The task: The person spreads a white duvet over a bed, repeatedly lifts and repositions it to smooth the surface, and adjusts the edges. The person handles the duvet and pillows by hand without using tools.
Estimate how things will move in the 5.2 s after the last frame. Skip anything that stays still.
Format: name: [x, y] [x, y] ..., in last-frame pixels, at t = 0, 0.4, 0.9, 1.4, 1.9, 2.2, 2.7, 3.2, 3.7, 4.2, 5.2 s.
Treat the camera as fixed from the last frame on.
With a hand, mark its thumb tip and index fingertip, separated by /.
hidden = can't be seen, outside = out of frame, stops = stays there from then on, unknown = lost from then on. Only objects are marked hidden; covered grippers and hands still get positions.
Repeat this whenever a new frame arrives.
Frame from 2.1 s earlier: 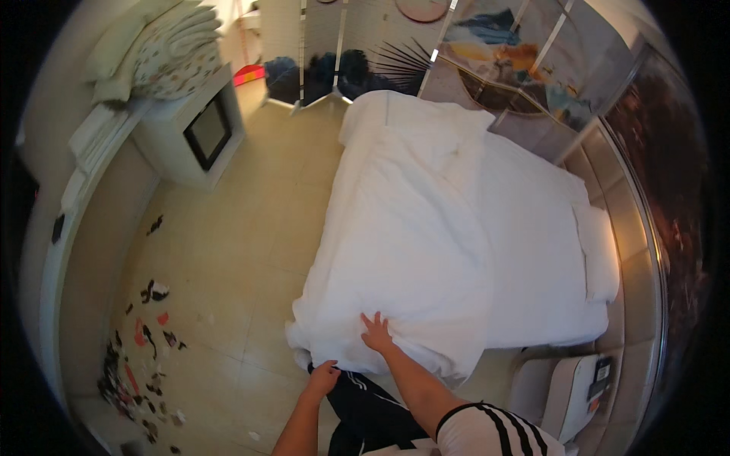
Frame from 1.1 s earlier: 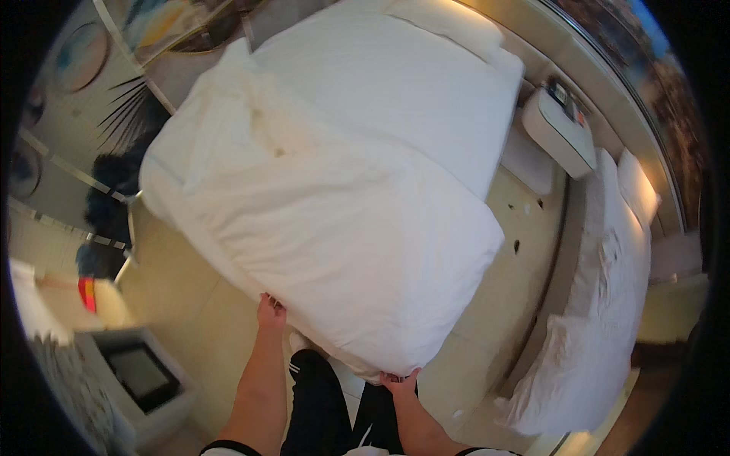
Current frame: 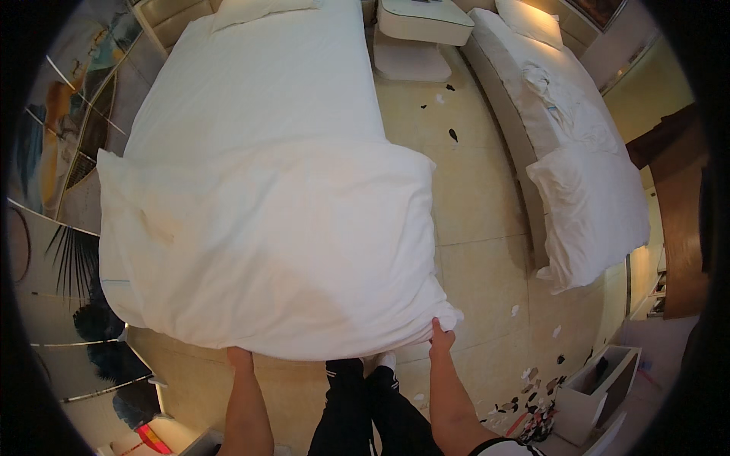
white duvet: [274, 245] [254, 249] [187, 257] [151, 259] [152, 234] [143, 227] [115, 235] [148, 241] [135, 235] [92, 241] [94, 228]
left hand: [234, 337]/[236, 336] [284, 350]/[282, 347] [217, 401]/[219, 395] [135, 375]/[135, 368] [107, 348]/[109, 343] [97, 317]/[100, 314] [99, 240]/[97, 228] [126, 272]/[134, 260] [103, 324]/[109, 321] [97, 300]/[104, 285] [73, 257]/[79, 254]
right hand: [432, 322]/[442, 324] [374, 329]/[367, 310] [307, 364]/[308, 355] [162, 288]/[160, 281] [153, 235]/[165, 214] [148, 238]/[153, 227] [141, 344]/[143, 331] [158, 303]/[171, 305] [127, 250]/[135, 241] [62, 245]/[66, 235] [124, 231]/[126, 228]

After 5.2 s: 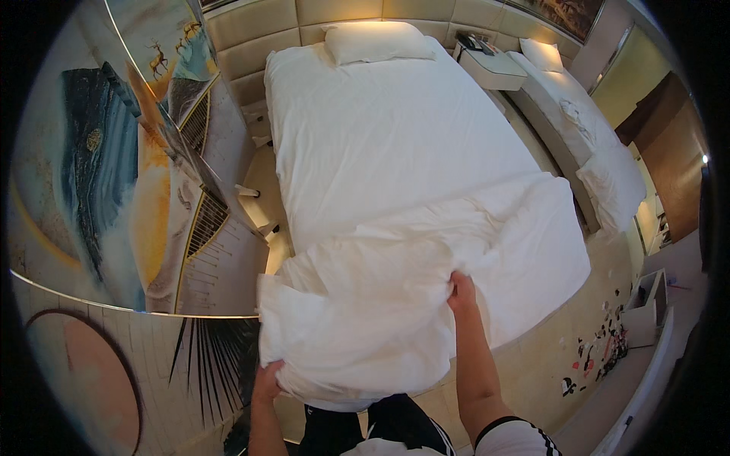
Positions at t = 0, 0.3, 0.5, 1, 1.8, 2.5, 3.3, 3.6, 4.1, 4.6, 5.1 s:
white duvet: [422, 285] [391, 273] [394, 277] [414, 279] [443, 292] [473, 281] [509, 251] [494, 248] [499, 244] [507, 231] [513, 234]
left hand: [282, 362]/[283, 352] [269, 302]/[265, 296] [293, 312]/[291, 307] [339, 371]/[323, 360] [308, 393]/[288, 380] [395, 393]/[383, 385] [486, 250]/[483, 236] [463, 260]/[459, 253] [460, 219]/[453, 211] [431, 215]/[423, 207] [509, 262]/[496, 250]
right hand: [449, 275]/[449, 271] [400, 229]/[408, 224] [375, 270]/[387, 257] [422, 350]/[440, 347] [410, 392]/[402, 397] [486, 348]/[486, 350] [536, 241]/[533, 221] [521, 221]/[515, 211] [508, 196]/[508, 184] [523, 175]/[523, 171] [520, 229]/[515, 216]

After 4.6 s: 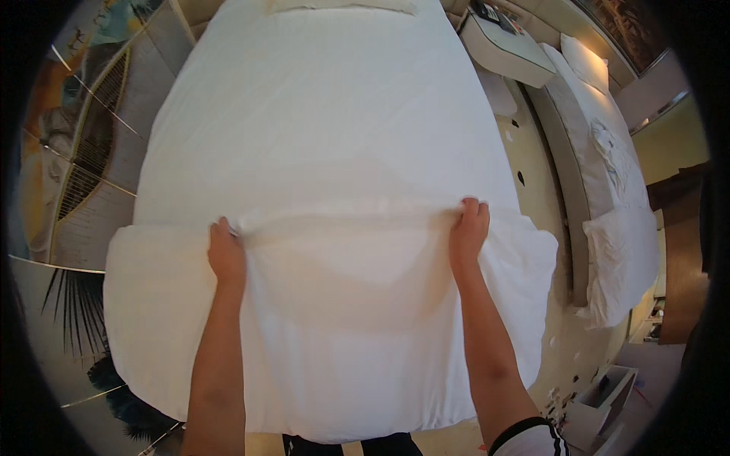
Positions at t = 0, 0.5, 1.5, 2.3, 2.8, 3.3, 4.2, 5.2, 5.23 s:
white duvet: [336, 319] [361, 320] [375, 329] [443, 323] [411, 347] [303, 361] [203, 338] [161, 307] [160, 308]
left hand: [238, 237]/[231, 221] [359, 350]/[339, 325] [343, 446]/[334, 438] [449, 398]/[444, 392] [457, 392]/[449, 392] [408, 416]/[387, 415] [188, 367]/[167, 369] [156, 375]/[162, 375] [156, 376]/[160, 375]
right hand: [460, 213]/[462, 207] [404, 309]/[404, 284] [497, 401]/[509, 387] [536, 361]/[529, 360] [504, 361]/[505, 345] [421, 381]/[427, 359] [250, 348]/[241, 323] [132, 337]/[130, 327] [132, 333]/[130, 323]

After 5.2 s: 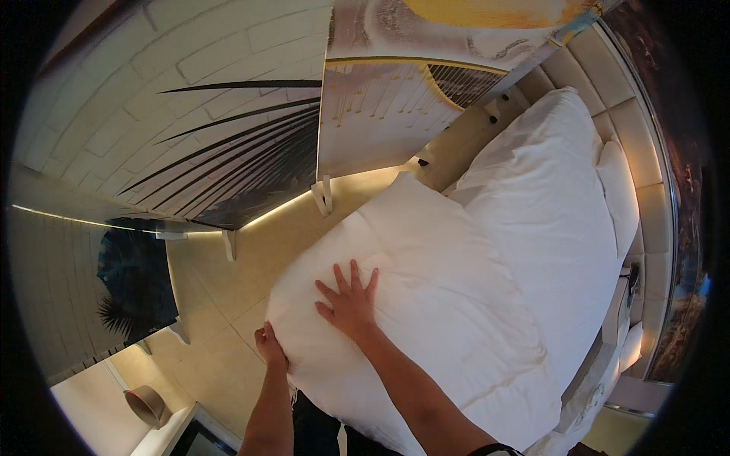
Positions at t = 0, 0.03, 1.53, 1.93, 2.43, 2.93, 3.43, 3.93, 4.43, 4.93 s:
white duvet: [416, 319] [411, 315] [536, 394] [548, 433] outside outside outside outside [567, 446] [568, 440]
left hand: [264, 326]/[265, 325] [259, 325]/[263, 325] [494, 357]/[507, 343] [513, 378]/[525, 364] [499, 417]/[513, 408] [461, 451]/[474, 441] [494, 442]/[504, 433] [517, 424]/[529, 418] unknown
right hand: [324, 302]/[323, 281] [327, 296]/[326, 276] [517, 372]/[528, 361] [512, 413]/[524, 405] outside outside outside [512, 443]/[524, 437] [539, 423]/[549, 417] [537, 419]/[543, 408]

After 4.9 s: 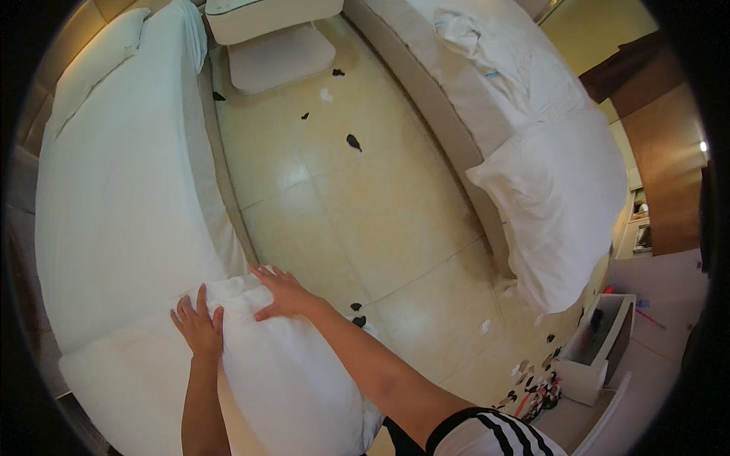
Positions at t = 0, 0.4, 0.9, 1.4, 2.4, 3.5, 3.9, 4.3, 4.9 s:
white duvet: [228, 370] [186, 366] [158, 397] [174, 443] [332, 445] hidden hidden hidden hidden
white duvet: [557, 203] [557, 203] [557, 203] [557, 203] [557, 203] [572, 178] [574, 184] stops
left hand: [222, 307]/[200, 288] [185, 287]/[172, 308] [218, 302]/[190, 288] [337, 429]/[330, 414] [517, 370]/[510, 362] [480, 143]/[481, 137] [554, 179]/[558, 169] [546, 166]/[547, 153] [557, 156]/[559, 145]
right hand: [258, 314]/[256, 275] [222, 293]/[238, 280] [260, 292]/[270, 265] [325, 416]/[327, 395] [524, 356]/[517, 347] [551, 207]/[561, 197] [557, 193]/[562, 183] [560, 291]/[570, 291] [586, 258]/[591, 261]

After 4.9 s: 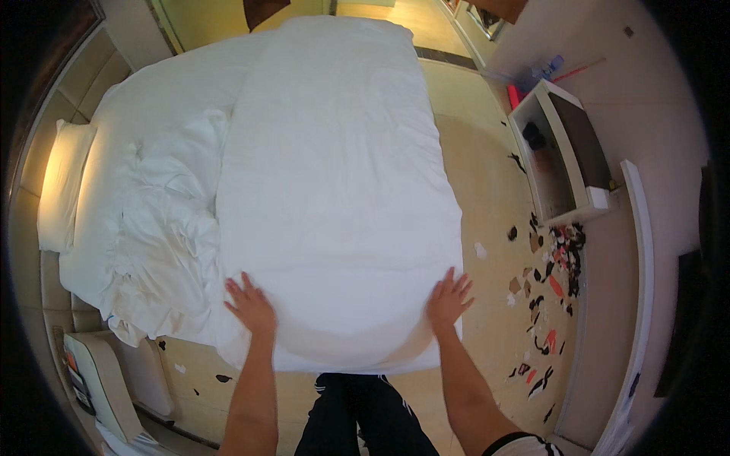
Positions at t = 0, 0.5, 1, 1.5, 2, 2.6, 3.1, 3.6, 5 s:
white duvet: [339, 199] [336, 198] [334, 192] [339, 187] [340, 162] [334, 139] [335, 135] [344, 136] [344, 117]
left hand: [265, 288]/[252, 270] [287, 231]/[278, 210] [259, 220]/[250, 199] [307, 155]/[307, 138] [266, 130]/[262, 113] [256, 125]/[254, 108] [282, 107]/[283, 90] [293, 74]/[293, 61] [284, 68]/[282, 55]
right hand: [432, 285]/[445, 268] [396, 229]/[398, 209] [435, 230]/[446, 215] [347, 165]/[346, 146] [430, 159]/[438, 153] [398, 103]/[401, 92] [344, 103]/[347, 88] [375, 68]/[378, 57] [362, 119]/[367, 106]

